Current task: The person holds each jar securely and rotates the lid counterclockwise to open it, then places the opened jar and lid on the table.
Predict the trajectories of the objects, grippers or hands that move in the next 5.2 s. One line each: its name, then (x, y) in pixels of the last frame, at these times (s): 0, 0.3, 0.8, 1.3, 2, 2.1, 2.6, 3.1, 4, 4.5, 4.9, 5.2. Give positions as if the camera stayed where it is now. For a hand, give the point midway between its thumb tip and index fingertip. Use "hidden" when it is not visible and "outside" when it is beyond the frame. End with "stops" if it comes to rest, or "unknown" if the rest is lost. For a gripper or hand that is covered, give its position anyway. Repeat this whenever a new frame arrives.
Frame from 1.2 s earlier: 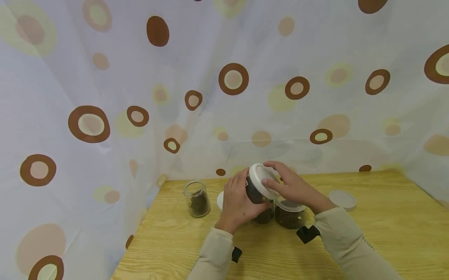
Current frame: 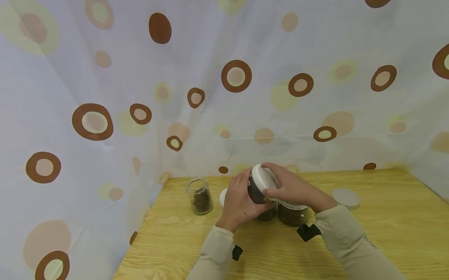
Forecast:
right hand: (266, 175) (266, 178) (265, 178) (267, 171) (265, 174) (265, 175) (267, 177) (268, 168) (270, 167) (269, 172) (268, 172) (265, 169)

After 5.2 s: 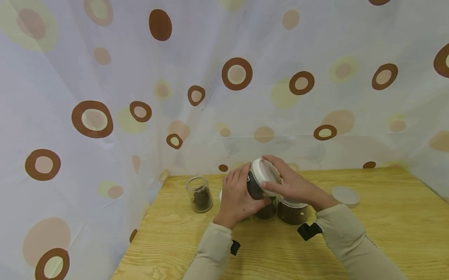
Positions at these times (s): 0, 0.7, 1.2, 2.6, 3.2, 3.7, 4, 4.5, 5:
clear plastic jar of dark beans: (254, 187) (254, 189) (256, 190) (250, 188) (207, 191) (193, 208) (193, 213) (193, 218) (193, 218)
white screw lid: (266, 177) (267, 180) (269, 181) (272, 174) (288, 178) (309, 181) (313, 182) (319, 184) (349, 203)
left hand: (265, 179) (265, 182) (267, 183) (254, 179) (214, 185) (198, 202) (198, 207) (196, 212) (195, 212)
right hand: (266, 168) (271, 163) (268, 169) (274, 166) (287, 170) (309, 175) (314, 176) (320, 177) (347, 197)

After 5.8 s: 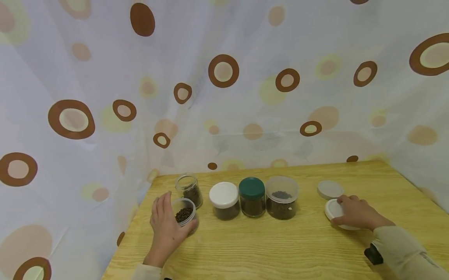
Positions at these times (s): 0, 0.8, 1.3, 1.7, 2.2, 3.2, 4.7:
plastic jar with dark contents and white lettering: (226, 211) (226, 211) (226, 211) (226, 211) (226, 211) (231, 210) (233, 185)
white screw lid: (224, 194) (224, 194) (224, 194) (224, 194) (224, 194) (226, 193) (232, 168)
left hand: (191, 202) (208, 205) (214, 207) (223, 199) (230, 189) (230, 192) (233, 166)
right hand: (335, 207) (334, 207) (336, 202) (330, 183) (301, 183) (287, 191) (287, 192)

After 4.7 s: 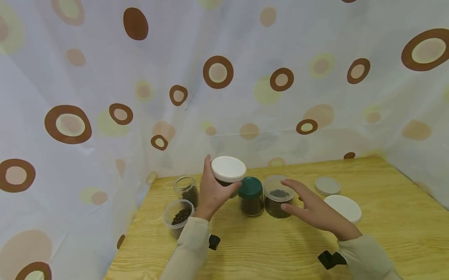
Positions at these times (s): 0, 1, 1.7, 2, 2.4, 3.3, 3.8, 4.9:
plastic jar with dark contents and white lettering: (229, 184) (250, 194) (252, 191) (252, 189) (255, 190) (253, 195) stops
white screw lid: (229, 168) (260, 180) (266, 180) (267, 179) (268, 181) (266, 184) stops
left hand: (230, 166) (259, 176) (262, 184) (261, 183) (263, 185) stops
right hand: (283, 190) (261, 178) (269, 177) (270, 174) (268, 174) (267, 180) (267, 183) (270, 175)

